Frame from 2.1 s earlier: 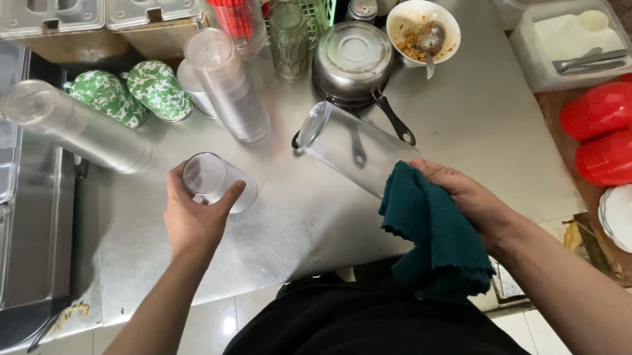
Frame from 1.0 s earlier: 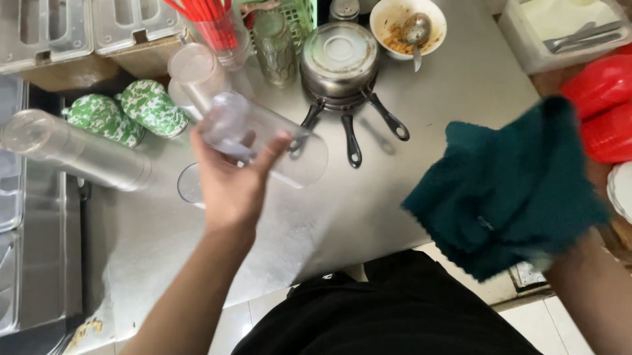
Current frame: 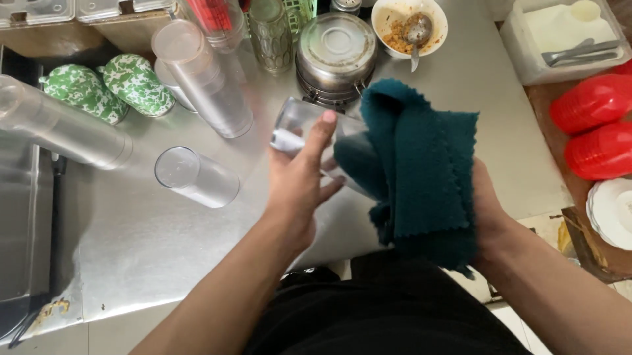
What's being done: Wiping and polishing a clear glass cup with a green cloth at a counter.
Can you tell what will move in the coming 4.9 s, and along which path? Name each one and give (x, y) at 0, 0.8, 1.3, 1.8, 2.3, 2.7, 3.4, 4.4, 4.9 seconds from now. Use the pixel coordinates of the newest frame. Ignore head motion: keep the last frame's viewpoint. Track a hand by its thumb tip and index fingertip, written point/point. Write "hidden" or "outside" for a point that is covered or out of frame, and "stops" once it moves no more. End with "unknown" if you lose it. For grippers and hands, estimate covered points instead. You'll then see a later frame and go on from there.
clear glass cup: (328, 146) outside (513, 1) (551, 24) (529, 33) (462, 105) (454, 119) (368, 116) (334, 80)
dark green cloth: (420, 173) outside (532, 88) (573, 88) outside (546, 115) (475, 137) (433, 138) (417, 152)
left hand: (331, 120)/(302, 124) outside outside outside outside (469, 43)/(428, 83) (427, 83)/(406, 111) (356, 64)/(386, 84) (322, 21)/(341, 40)
right hand: (444, 139)/(397, 145) (473, 57)/(412, 93) (435, 108)/(415, 122) (499, 80)/(471, 101) outside (549, 110)/(519, 125) (497, 108)/(472, 134) (462, 91)/(449, 113) (404, 51)/(343, 81)

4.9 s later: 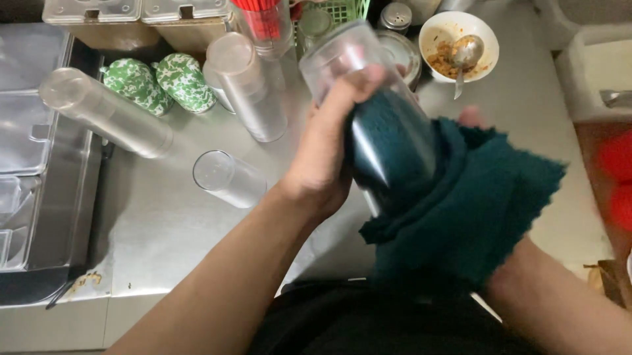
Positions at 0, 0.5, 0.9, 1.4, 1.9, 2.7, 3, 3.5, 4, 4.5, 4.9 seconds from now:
clear glass cup: (373, 118) (374, 128) (376, 137) (343, 113) (438, 112) (585, 60) (582, 66) (570, 85) (537, 105) (556, 93) (570, 91)
dark green cloth: (449, 202) (451, 204) (453, 208) (412, 183) (470, 160) outside outside outside (572, 148) (622, 129) (569, 129)
left hand: (369, 68)/(385, 77) (366, 74)/(398, 105) (367, 73)/(396, 102) (325, 42)/(370, 75) (416, 44)/(443, 71) outside/(595, 27) outside/(579, 28) (603, 18)/(550, 39) (534, 45)/(527, 68) (564, 29)/(547, 52) (569, 27)/(542, 50)
right hand: (449, 102)/(381, 119) (489, 130)/(438, 125) (475, 135)/(435, 131) (441, 129)/(404, 125) (479, 148)/(454, 137) outside/(613, 95) outside outside/(581, 105) (589, 127)/(536, 128) outside/(595, 104) (573, 133)/(534, 115)

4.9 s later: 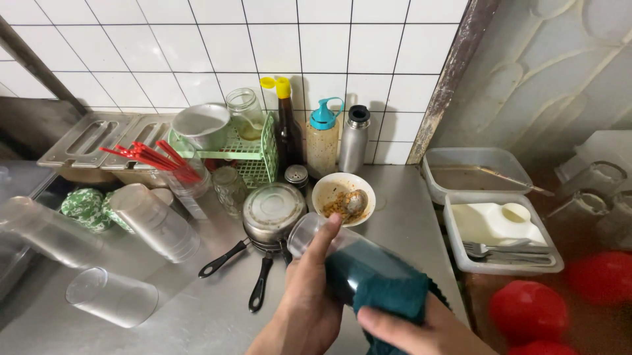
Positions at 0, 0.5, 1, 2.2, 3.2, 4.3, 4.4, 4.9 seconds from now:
clear glass cup: (354, 261) (348, 254) (330, 245) (222, 280) (222, 280) (220, 255) (214, 258) (235, 273)
dark green cloth: (390, 296) (405, 310) (389, 314) (217, 324) (203, 311) (209, 293) (190, 310) (219, 330)
left hand: (327, 215)/(345, 225) (326, 208)/(355, 227) (318, 207)/(347, 218) (221, 251)/(242, 266) (205, 237)/(242, 263) (197, 221)/(237, 241) (196, 217)/(238, 239) (221, 229)/(260, 246)
right hand: (376, 300)/(375, 276) (379, 313)/(381, 270) (387, 248)/(352, 270) (239, 276)/(218, 288) (193, 289)/(195, 296) (179, 305)/(196, 300) (176, 299)/(183, 295) (203, 314)/(209, 304)

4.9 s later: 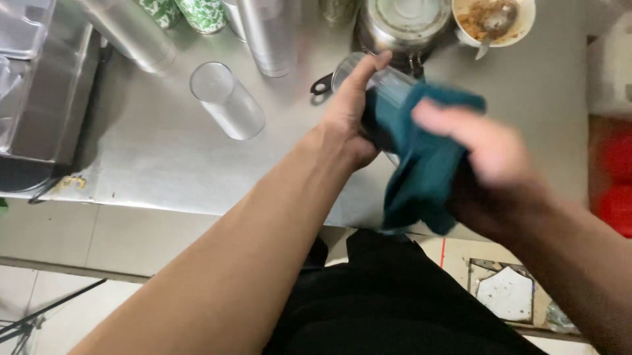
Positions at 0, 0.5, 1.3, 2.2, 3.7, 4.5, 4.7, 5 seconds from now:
clear glass cup: (385, 102) (495, 63) (550, 63) (487, 50) (495, 83) (500, 68) (471, 57) (438, 59)
dark green cloth: (423, 158) (569, 113) (602, 116) (564, 101) (583, 131) (552, 132) (495, 109) (470, 119)
left hand: (384, 37)/(409, 69) (518, 24)/(524, 52) (590, 2)/(554, 22) (515, 0)/(486, 29) (502, 39)/(499, 52) (464, 37)/(475, 49) (452, 5)/(463, 34) outside/(463, 35)
right hand: (406, 141)/(390, 132) (566, 100)/(532, 104) outside/(611, 52) (579, 42)/(538, 56) (592, 79)/(559, 89) (584, 64)/(512, 84) (486, 98)/(474, 112) (518, 54)/(480, 64)

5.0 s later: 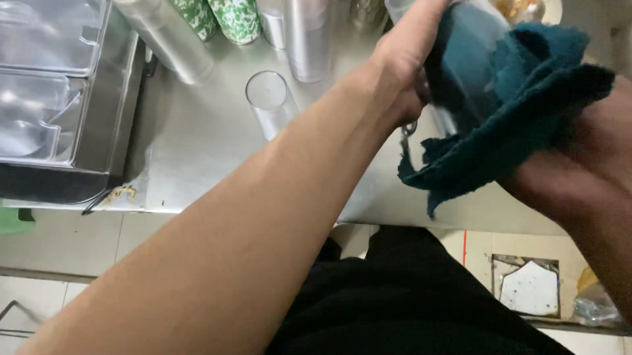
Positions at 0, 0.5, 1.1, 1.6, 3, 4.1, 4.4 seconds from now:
clear glass cup: (459, 54) (446, 75) (453, 63) (471, 57) (549, 84) (483, 64) (465, 42)
dark green cloth: (499, 108) (456, 133) (453, 134) (488, 125) (619, 108) (514, 120) (518, 90)
left hand: outside/(484, 31) (435, 15)/(469, 48) (432, 9)/(462, 50) (482, 13)/(492, 45) (556, 19)/(510, 55) outside/(513, 26) outside/(509, 30)
right hand: (550, 42)/(511, 52) (474, 62)/(442, 74) (443, 109)/(443, 105) (496, 89)/(474, 87) (596, 117)/(577, 122) (483, 103)/(458, 91) outside/(500, 7)

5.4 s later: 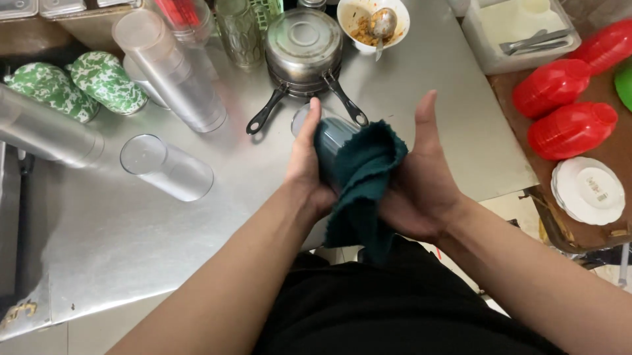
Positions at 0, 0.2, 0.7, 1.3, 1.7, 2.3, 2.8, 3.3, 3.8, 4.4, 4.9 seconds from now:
clear glass cup: (334, 143) (333, 151) (372, 141) (424, 132) (416, 93) (440, 88) (443, 88) (443, 51) (436, 67) (437, 91) (381, 88)
dark green cloth: (360, 182) (355, 181) (399, 179) (462, 152) (446, 131) (463, 138) (487, 110) (499, 92) (507, 87) (512, 110) (468, 107)
left hand: (308, 98)/(359, 122) (319, 97)/(349, 130) (362, 87)/(383, 114) (408, 74)/(413, 107) (411, 45)/(422, 73) (432, 42)/(443, 69) (420, 45)/(438, 76) (448, 31)/(460, 47) (434, 35)/(422, 69) (418, 60)/(413, 71) (362, 59)/(387, 66)
right hand: (431, 87)/(324, 124) (339, 181)/(330, 168) (418, 138)/(367, 141) (458, 155)/(426, 142) (458, 122)/(442, 118) (499, 99)/(468, 104) (505, 157)/(454, 117) (503, 66)/(465, 76) (498, 72)/(471, 76) (502, 64)/(467, 76) (452, 67)/(424, 80)

